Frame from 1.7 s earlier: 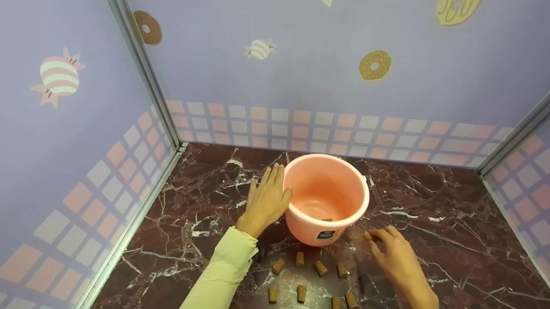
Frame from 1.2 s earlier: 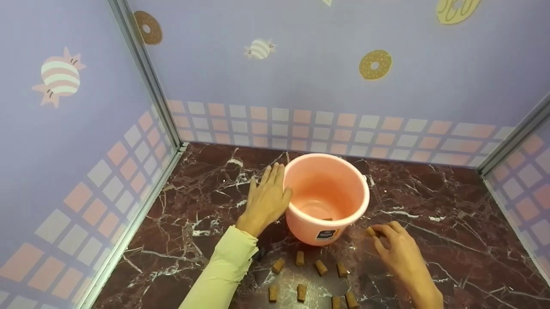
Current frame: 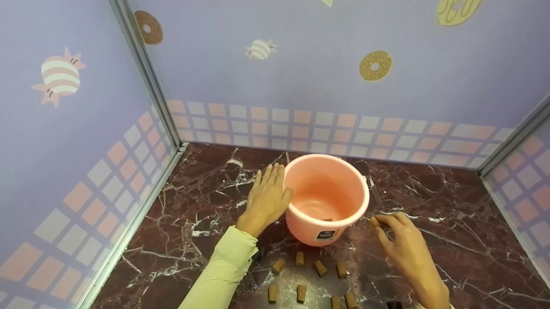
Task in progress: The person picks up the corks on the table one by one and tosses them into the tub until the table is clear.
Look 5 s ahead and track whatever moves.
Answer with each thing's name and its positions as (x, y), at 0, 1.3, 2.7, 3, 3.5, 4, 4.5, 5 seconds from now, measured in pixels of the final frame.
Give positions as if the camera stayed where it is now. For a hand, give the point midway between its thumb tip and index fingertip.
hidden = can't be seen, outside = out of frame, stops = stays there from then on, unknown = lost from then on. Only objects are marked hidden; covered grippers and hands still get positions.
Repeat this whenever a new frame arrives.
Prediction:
brown cork: (375, 221) (371, 208) (357, 202) (352, 207) (329, 209) stops
right hand: (372, 220) (370, 206) (357, 195) (355, 194) (358, 198) (360, 204) (362, 209) (361, 213)

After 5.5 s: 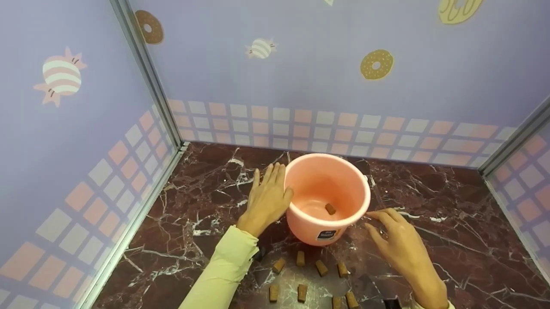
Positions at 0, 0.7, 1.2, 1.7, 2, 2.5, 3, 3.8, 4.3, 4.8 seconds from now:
right hand: (362, 217) (363, 229) (362, 234) (362, 240) (361, 245) (357, 255) (352, 263) (348, 279) (346, 289) (349, 298)

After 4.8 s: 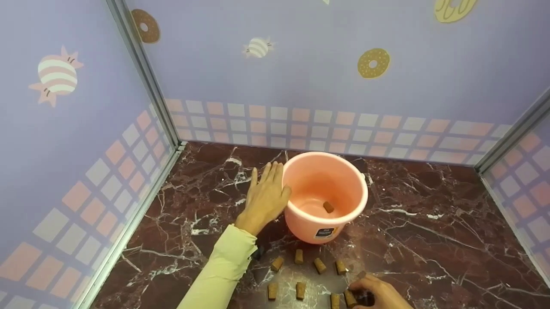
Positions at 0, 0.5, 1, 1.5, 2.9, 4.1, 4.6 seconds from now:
brown cork: (350, 298) (349, 298) (346, 299) (345, 298) (346, 296) (348, 287) (348, 284)
right hand: (347, 295) (347, 295) (348, 298) (347, 292) (339, 292) (341, 283) (341, 279)

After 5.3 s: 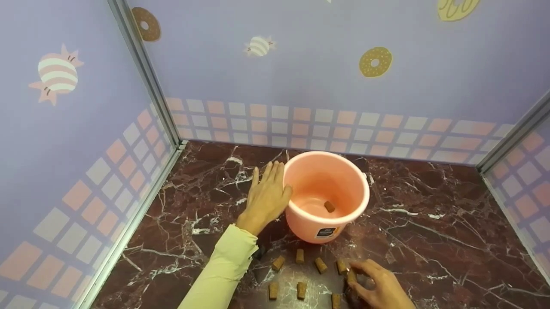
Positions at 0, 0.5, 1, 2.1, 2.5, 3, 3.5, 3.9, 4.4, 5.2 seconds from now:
brown cork: (351, 277) (354, 269) (359, 261) (370, 231) (371, 221) (373, 211) (368, 202) (361, 199) (357, 196) (316, 214)
right hand: (344, 270) (347, 264) (352, 257) (365, 228) (368, 218) (369, 208) (363, 201) (358, 197) stops

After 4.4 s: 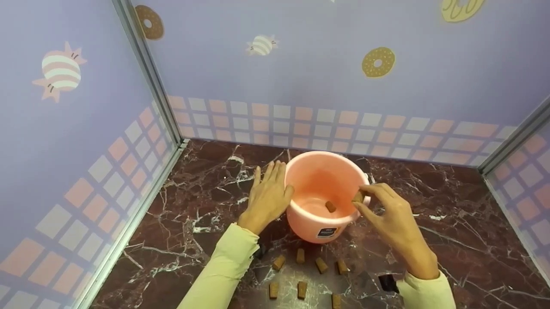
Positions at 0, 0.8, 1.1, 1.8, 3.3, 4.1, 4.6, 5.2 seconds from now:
brown cork: (358, 197) (318, 213) (318, 213) hidden hidden hidden hidden hidden
left hand: (284, 168) (284, 169) (284, 168) (284, 168) (284, 168) (283, 168) (277, 171) (275, 192)
right hand: (355, 194) (357, 194) (358, 194) (363, 188) (353, 172) stops

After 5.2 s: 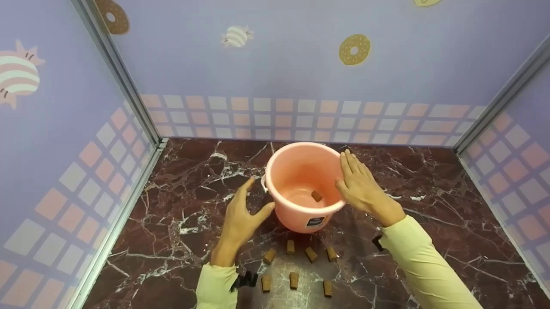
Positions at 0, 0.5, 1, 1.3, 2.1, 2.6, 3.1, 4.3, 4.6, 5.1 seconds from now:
left hand: (261, 186) (260, 200) (263, 220) (264, 232) (268, 247) stops

